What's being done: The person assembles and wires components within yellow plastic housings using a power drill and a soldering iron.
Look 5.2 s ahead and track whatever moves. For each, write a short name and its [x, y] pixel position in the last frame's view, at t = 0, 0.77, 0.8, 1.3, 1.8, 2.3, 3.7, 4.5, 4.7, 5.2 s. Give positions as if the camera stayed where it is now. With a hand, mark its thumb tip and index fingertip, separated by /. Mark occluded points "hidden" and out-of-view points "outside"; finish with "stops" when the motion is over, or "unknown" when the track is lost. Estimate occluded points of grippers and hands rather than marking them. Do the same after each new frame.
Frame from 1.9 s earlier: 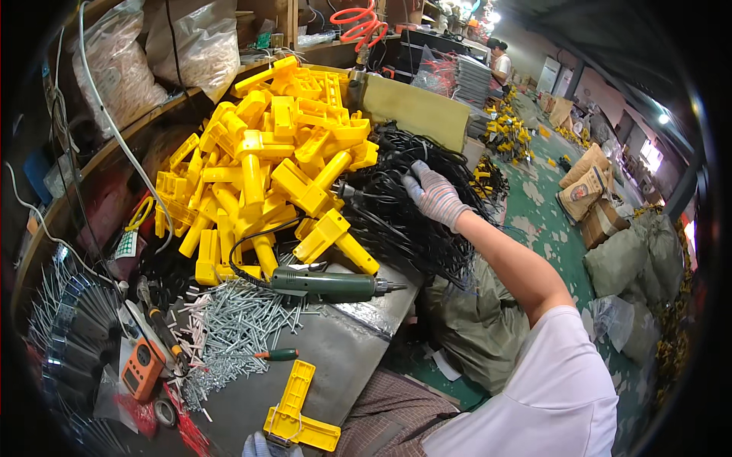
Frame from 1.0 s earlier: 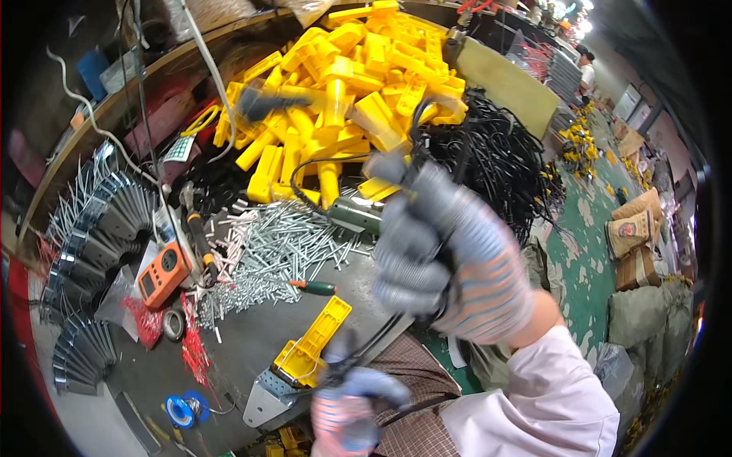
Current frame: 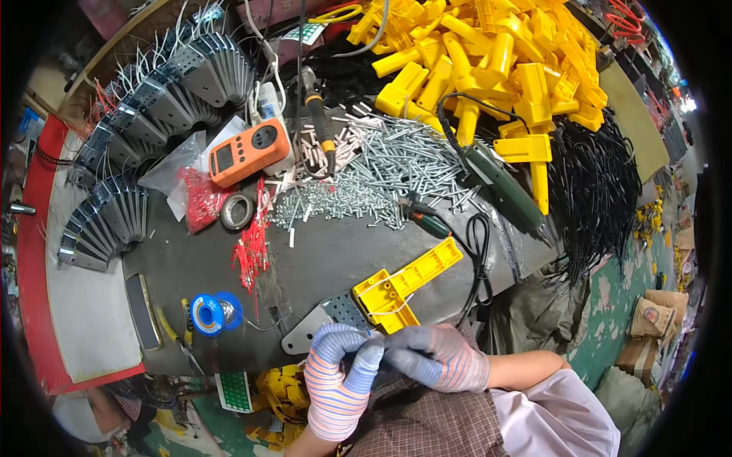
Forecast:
black power cord: [478, 257] [488, 240] [489, 239] [487, 236] [487, 235] [488, 233] stops
small white insulating sleeve: [292, 238] [302, 238] [306, 241] [375, 321] [373, 317] [380, 310] [416, 319] hidden hidden hidden
small white insulating sleeve: hidden hidden hidden hidden hidden hidden hidden [379, 318] [384, 315] [396, 307]
left hand: [382, 346]/[366, 344] [296, 249]/[288, 243] [299, 255]/[293, 247] [369, 335]/[346, 330] [368, 330]/[361, 330] [372, 328]/[361, 324] [351, 308]/[335, 295] [372, 332]/[366, 325] [385, 333]/[378, 318] [380, 315]/[376, 304]
right hand: [394, 358]/[385, 350] [414, 319]/[407, 313] [415, 315]/[408, 308] [412, 318]/[416, 318] [413, 312]/[419, 309] [402, 318]/[404, 313] [420, 307]/[417, 310] [401, 331]/[393, 317] [403, 327]/[384, 297] [408, 322]/[401, 293]

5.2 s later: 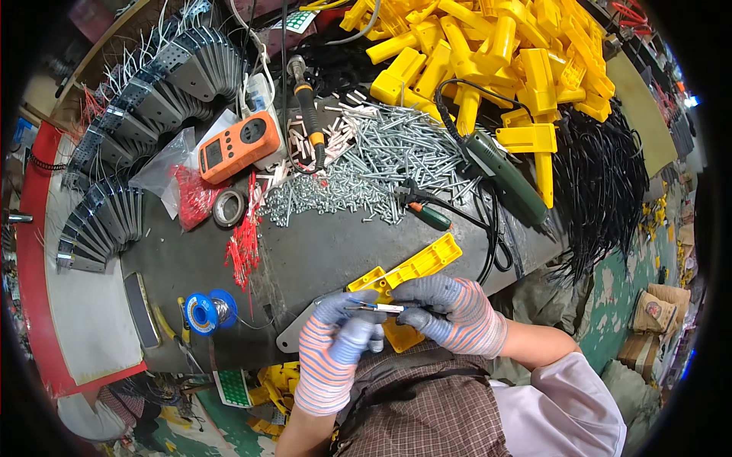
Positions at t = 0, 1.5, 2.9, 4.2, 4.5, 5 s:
yellow plastic housing with metal plate: [377, 286] [377, 286] [377, 286] [377, 286] [390, 296] [390, 328]
black power cord: [492, 228] [492, 231] [489, 232] [495, 227] [496, 212] [495, 220]
thin red wire: hidden hidden [383, 279] [426, 340] [422, 318] hidden
left hand: [371, 318]/[368, 305] [314, 192]/[316, 184] [379, 319]/[366, 309] [391, 340]/[375, 330] [371, 284]/[373, 269] [371, 296]/[367, 287]
right hand: [401, 324]/[394, 293] [422, 331]/[396, 330] [394, 304]/[388, 304] [418, 300]/[415, 302] [433, 298]/[432, 296] [384, 285]/[392, 280]

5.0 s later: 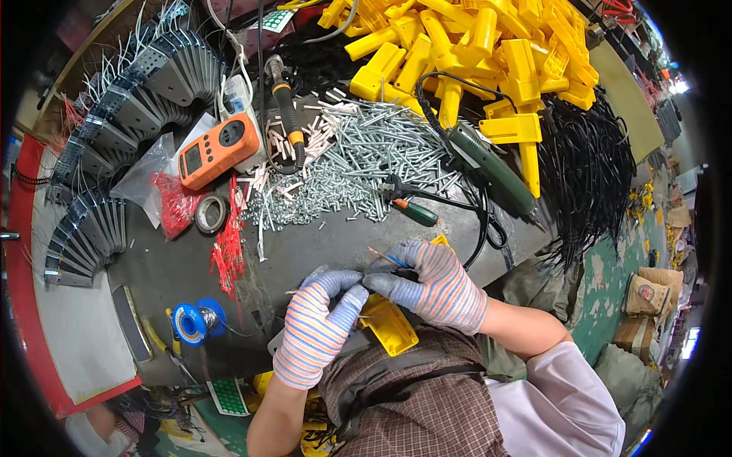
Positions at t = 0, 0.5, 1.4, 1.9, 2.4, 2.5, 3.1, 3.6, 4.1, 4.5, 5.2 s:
left hand: [360, 295]/[356, 287] [371, 292]/[367, 285] [366, 298]/[358, 295] [372, 300]/[364, 289] [375, 306]/[367, 299] [375, 306]/[367, 301] [377, 306]/[371, 298] [376, 301]/[365, 296] [369, 286]/[361, 277] [362, 286]/[346, 269] [373, 313]/[367, 307]
right hand: [373, 284]/[381, 278] [397, 281]/[395, 265] [387, 286]/[386, 280] [383, 301]/[381, 289] [392, 307]/[384, 284] [395, 307]/[385, 284] [394, 304]/[390, 287] [393, 301]/[387, 285] [446, 271]/[427, 262] [413, 312]/[401, 294] [403, 333]/[401, 321]

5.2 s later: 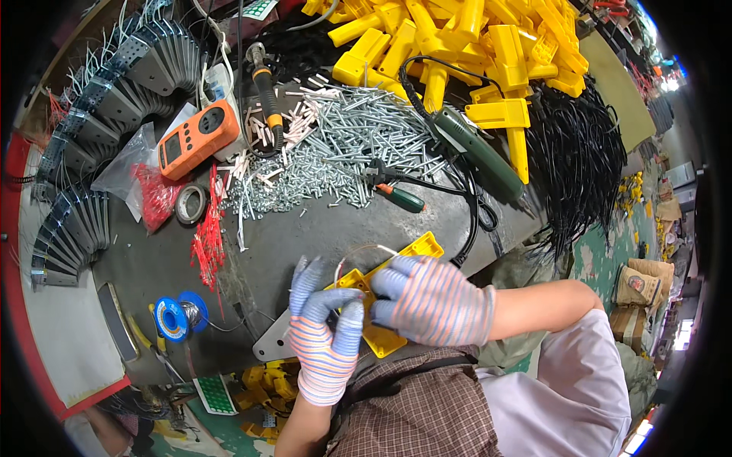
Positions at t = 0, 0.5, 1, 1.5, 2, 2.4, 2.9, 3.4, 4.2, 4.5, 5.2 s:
left hand: [359, 302]/[352, 296] [376, 307]/[366, 296] [375, 311]/[362, 297] [377, 313]/[365, 298] [366, 304]/[358, 301] [360, 303]/[353, 299] [369, 308]/[360, 300] [371, 307]/[359, 302] [371, 304]/[361, 300] [367, 301]/[364, 301] [351, 314]/[352, 304]
right hand: [391, 323]/[388, 311] [400, 294]/[395, 276] [398, 311]/[377, 295] [389, 313]/[381, 292] [381, 290]/[372, 271] [378, 304]/[375, 294] [381, 313]/[379, 298] [385, 307]/[378, 285] [388, 303]/[383, 282] [408, 298]/[415, 280] [438, 251]/[431, 225]

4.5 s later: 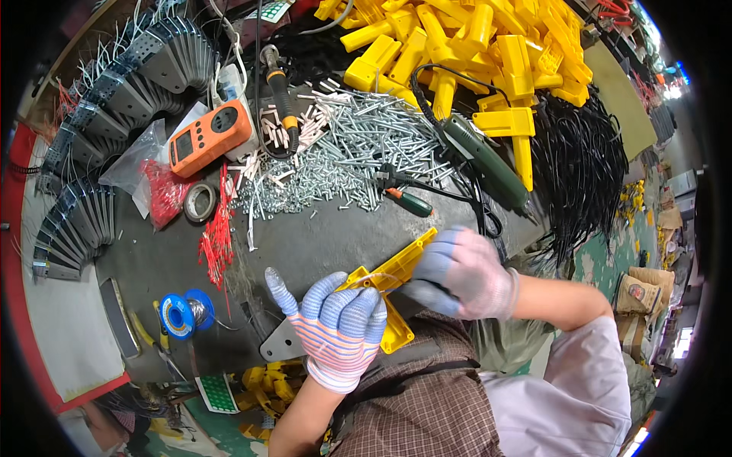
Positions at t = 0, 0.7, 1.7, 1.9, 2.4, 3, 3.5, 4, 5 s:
yellow plastic housing with metal plate: [373, 286] [372, 289] [335, 292] stops
soldering iron: [282, 97] [282, 97] [282, 97] [282, 97] [282, 97] [282, 97] [288, 103] [515, 241] [498, 246]
left hand: [376, 301]/[374, 301] [360, 314]/[361, 304] [227, 277]/[221, 270] [225, 269]/[220, 266] [251, 353]/[238, 348] [228, 293]/[204, 265] [291, 299]/[283, 296] [343, 317]/[330, 323] [346, 300]/[337, 309]
right hand: [416, 299]/[423, 282] [444, 255]/[439, 229] [326, 288]/[326, 241] [286, 291]/[285, 246] [348, 307]/[348, 289] [269, 284]/[277, 267] [314, 109]/[287, 77] [501, 253]/[505, 219] [479, 272]/[479, 235]

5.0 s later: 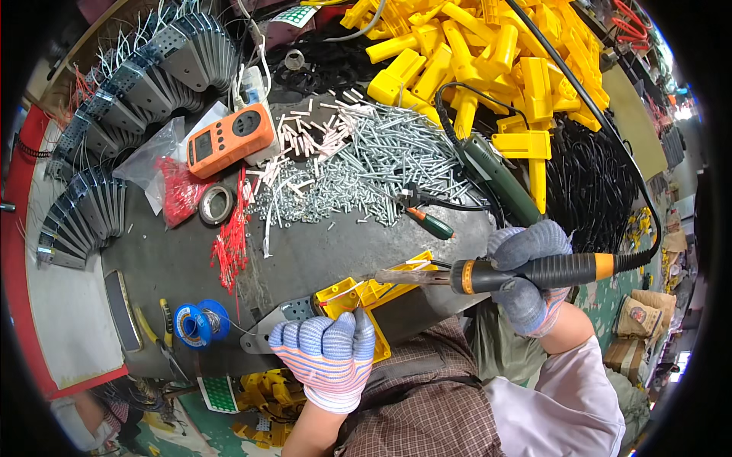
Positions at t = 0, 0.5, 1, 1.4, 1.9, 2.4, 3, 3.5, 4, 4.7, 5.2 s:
yellow plastic housing with metal plate: [347, 299] [347, 299] [347, 299] [347, 299] [347, 299] [347, 299] [347, 299] [347, 299] [390, 305] [397, 288] [397, 288]
black power cord: [494, 213] [494, 213] [494, 213] [494, 213] [494, 213] [494, 213] [494, 213] [501, 210] [504, 206] [508, 217] [505, 218]
soldering iron: [515, 274] [532, 276] [509, 299] [511, 301] [512, 300] [493, 165] [314, 105] [311, 110] stops
small white insulating sleeve: [419, 262] [419, 262] [419, 262] [419, 262] [419, 262] [419, 262] [419, 262] [419, 262] [408, 267] [394, 274] [391, 274]
left hand: [358, 313]/[349, 322] [359, 326]/[351, 330] [367, 331]/[360, 331] [371, 330]/[366, 329] [372, 330]/[365, 330] [298, 218]/[284, 200] [304, 310]/[289, 297] [327, 259]/[321, 240] [410, 285]/[394, 281] [378, 286]/[381, 268] [394, 295]/[389, 286]
right hand: [493, 295]/[494, 259] [517, 305]/[522, 258] [487, 317]/[497, 282] [489, 322]/[490, 295] [490, 321]/[496, 291] [466, 170]/[474, 138] [352, 128]/[331, 86] [441, 276]/[443, 248] [466, 269]/[464, 253] [422, 279]/[418, 270] [427, 293]/[422, 275]

